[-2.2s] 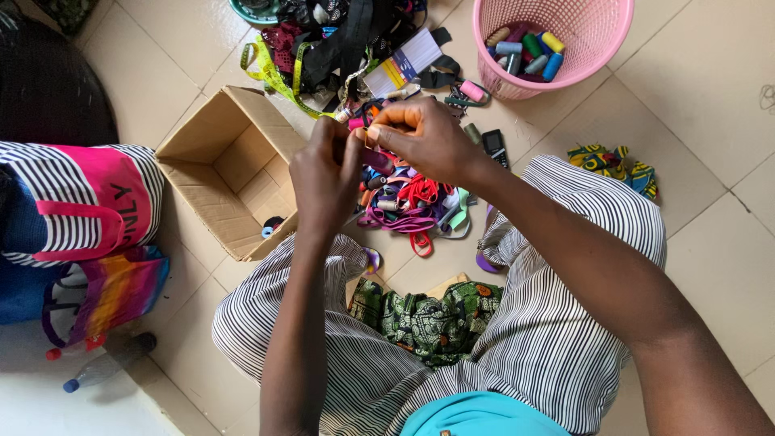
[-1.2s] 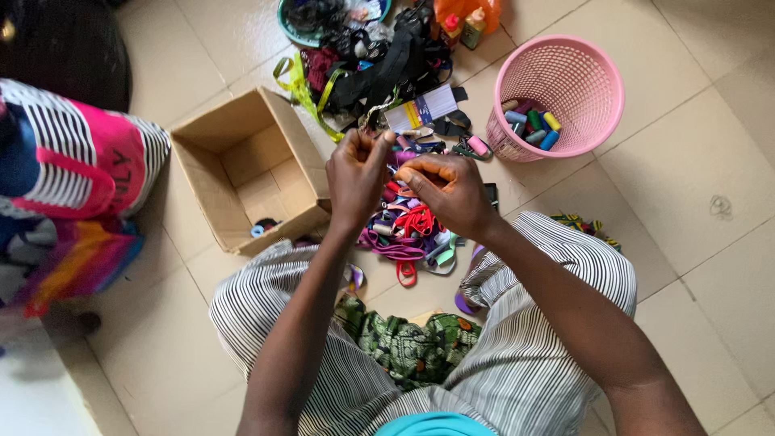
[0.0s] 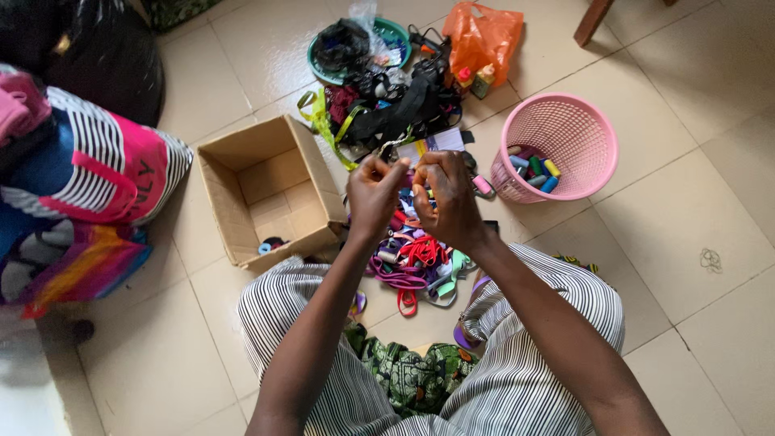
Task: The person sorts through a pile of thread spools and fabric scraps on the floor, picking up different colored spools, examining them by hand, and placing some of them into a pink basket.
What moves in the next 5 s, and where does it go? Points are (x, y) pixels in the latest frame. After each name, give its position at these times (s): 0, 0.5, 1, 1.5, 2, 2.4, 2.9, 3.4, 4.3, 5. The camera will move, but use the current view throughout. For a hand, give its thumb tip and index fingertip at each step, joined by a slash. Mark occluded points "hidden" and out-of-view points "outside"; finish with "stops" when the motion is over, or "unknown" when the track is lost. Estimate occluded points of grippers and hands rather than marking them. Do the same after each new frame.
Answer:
purple thread spool: (408, 177) (414, 169) (416, 163) (419, 169) (421, 174) (424, 186) (419, 175) (409, 188) (417, 176) (417, 179)
left hand: (404, 160)/(391, 179) (401, 148)/(391, 169) (399, 145)/(390, 167) (404, 151)/(395, 169) (407, 152)/(396, 172) (415, 161)/(402, 174) (406, 153)/(397, 170) (406, 168)/(394, 178) (404, 155)/(399, 173) (406, 157)/(398, 176)
right hand: (416, 187)/(418, 179) (426, 173)/(418, 157) (421, 182)/(410, 185) (419, 184)/(410, 193) (424, 197)/(417, 201) (435, 177)/(424, 181) (415, 199)/(409, 201) (422, 189)/(420, 194) (416, 200)/(409, 201) (416, 209)/(409, 211)

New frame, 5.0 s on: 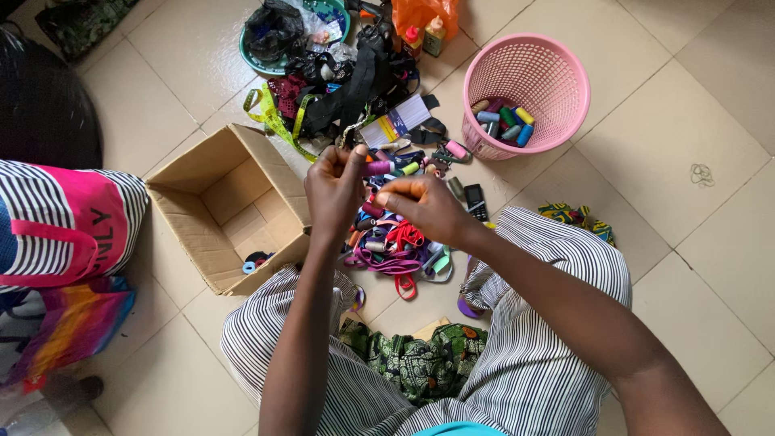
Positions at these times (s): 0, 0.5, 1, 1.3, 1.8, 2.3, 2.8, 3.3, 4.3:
purple thread spool: (378, 167) (381, 180) (402, 195) (385, 168) (400, 196) (391, 174) (387, 168) (396, 204) (387, 176)
left hand: (360, 145)/(358, 167) (372, 158)/(364, 173) (392, 169)/(382, 185) (369, 148)/(362, 170) (391, 168)/(387, 185) (372, 155)/(373, 177) (367, 148)/(362, 170) (390, 178)/(380, 193) (370, 154)/(364, 172)
right hand: (383, 200)/(378, 201) (406, 163)/(398, 174) (409, 176)/(399, 180) (396, 194)/(389, 197) (405, 174)/(399, 180) (398, 191)/(390, 193) (394, 202)/(389, 206) (406, 184)/(400, 190) (394, 201)/(389, 206)

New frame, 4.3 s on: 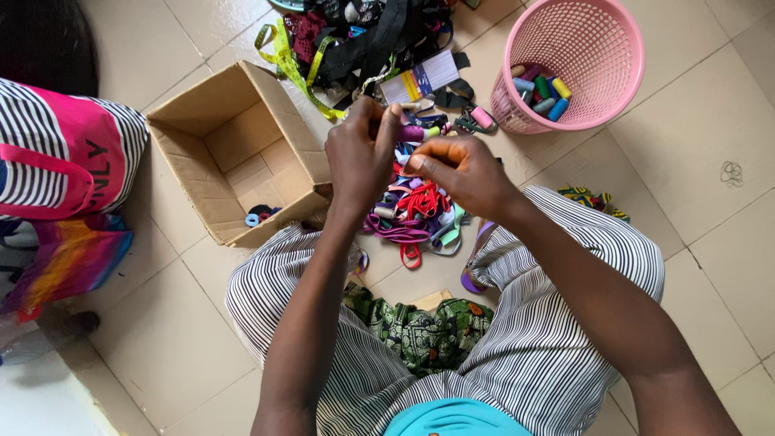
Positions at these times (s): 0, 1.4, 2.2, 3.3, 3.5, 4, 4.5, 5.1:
purple thread spool: (412, 133) (408, 125) (414, 122) hidden hidden (518, 56) (448, 116) (543, 120)
left hand: (395, 105)/(385, 125) (389, 98)/(384, 128) (411, 114)/(402, 131) (340, 151)/(339, 156) (346, 159)/(339, 162) (375, 135)/(374, 142) (411, 101)/(422, 88) (353, 121)/(366, 130)
right hand: (416, 162)/(409, 167) (446, 112)/(424, 114) (427, 117)/(416, 116) (524, 92)/(528, 86) (509, 91)/(521, 85) (521, 48)/(519, 35) (447, 98)/(431, 91) (539, 81)/(550, 83)

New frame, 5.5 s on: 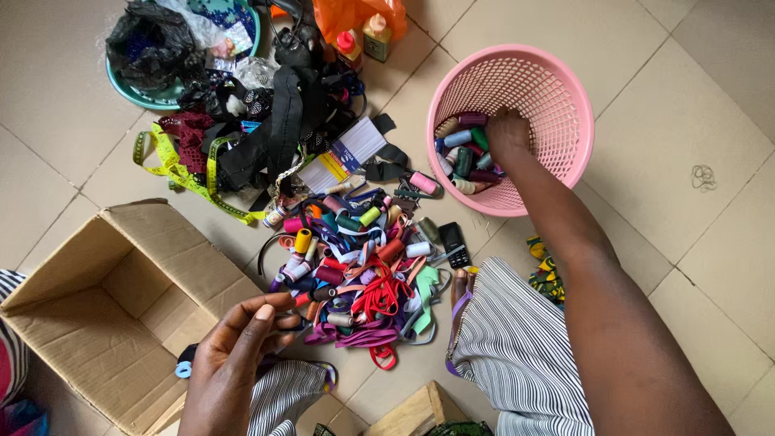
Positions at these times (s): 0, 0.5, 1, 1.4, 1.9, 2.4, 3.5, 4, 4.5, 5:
yellow thread spool: (484, 141) (457, 145) (412, 283) (395, 270) (392, 257) (371, 240) (518, 132) stops
left hand: (263, 308)/(284, 298) (294, 298)/(306, 284) (378, 318)/(392, 292) (360, 301)/(369, 299) (369, 305)/(374, 286) (368, 303)/(365, 277) (344, 325)/(332, 283) (303, 333)/(282, 314) (267, 345)/(252, 327) (284, 365)/(330, 329)
right hand: (499, 141)/(501, 128) (451, 159)/(449, 141) (415, 349)/(399, 301) (395, 347)/(379, 298) (407, 282)/(388, 282) (397, 258)/(386, 252) (439, 236)/(419, 218) (327, 290)/(329, 280) (322, 279)/(325, 271) (394, 239)/(381, 223)

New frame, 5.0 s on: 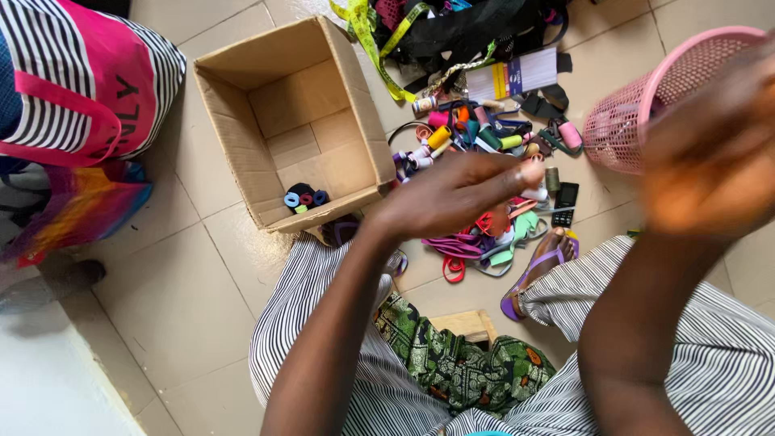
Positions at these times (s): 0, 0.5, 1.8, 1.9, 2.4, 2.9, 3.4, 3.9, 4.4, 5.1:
red thread spool: hidden hidden (683, 176) (704, 174) (631, 125) (626, 122) (602, 99) (647, 163) (621, 121) (612, 136)
left hand: (531, 176)/(533, 184) (336, 32)/(386, 98) (604, 102)/(577, 73) (648, 124)/(620, 95) (606, 105)/(588, 148) (601, 88)/(583, 145) (577, 77)/(563, 129) (625, 138)/(608, 135) (616, 128)/(610, 115) (616, 148)/(612, 123)
right hand: (612, 138)/(599, 121) (411, 165)/(414, 165) (721, 187)/(696, 151) (742, 186)/(717, 145) outside (685, 178)/(680, 99) (650, 212)/(645, 191) (689, 169)/(696, 153) (609, 144)/(590, 137) (626, 139)/(608, 133)

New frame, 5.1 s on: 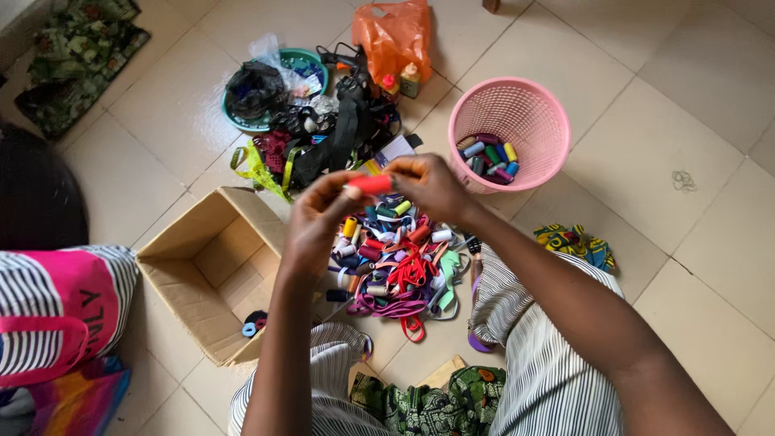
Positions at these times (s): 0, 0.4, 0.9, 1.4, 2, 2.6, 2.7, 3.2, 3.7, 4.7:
red thread spool: (371, 185) (359, 197) (339, 181) (362, 212) (353, 199) (345, 183) (347, 188) (351, 205) (356, 210) (355, 204)
left hand: (358, 193)/(362, 179) (355, 202)/(351, 189) (330, 187)/(329, 174) (346, 214)/(351, 197) (349, 203)/(344, 189) (336, 190)/(332, 176) (343, 196)/(337, 182) (339, 211)/(345, 195) stops
right hand: (385, 183)/(381, 183) (362, 190)/(360, 187) (357, 202)/(355, 197) (371, 183)/(374, 180) (360, 195)/(360, 190) (354, 207)/(355, 202) (355, 206)/(355, 200) (365, 190)/(365, 185) (359, 199)/(363, 192) (360, 189)/(367, 186)

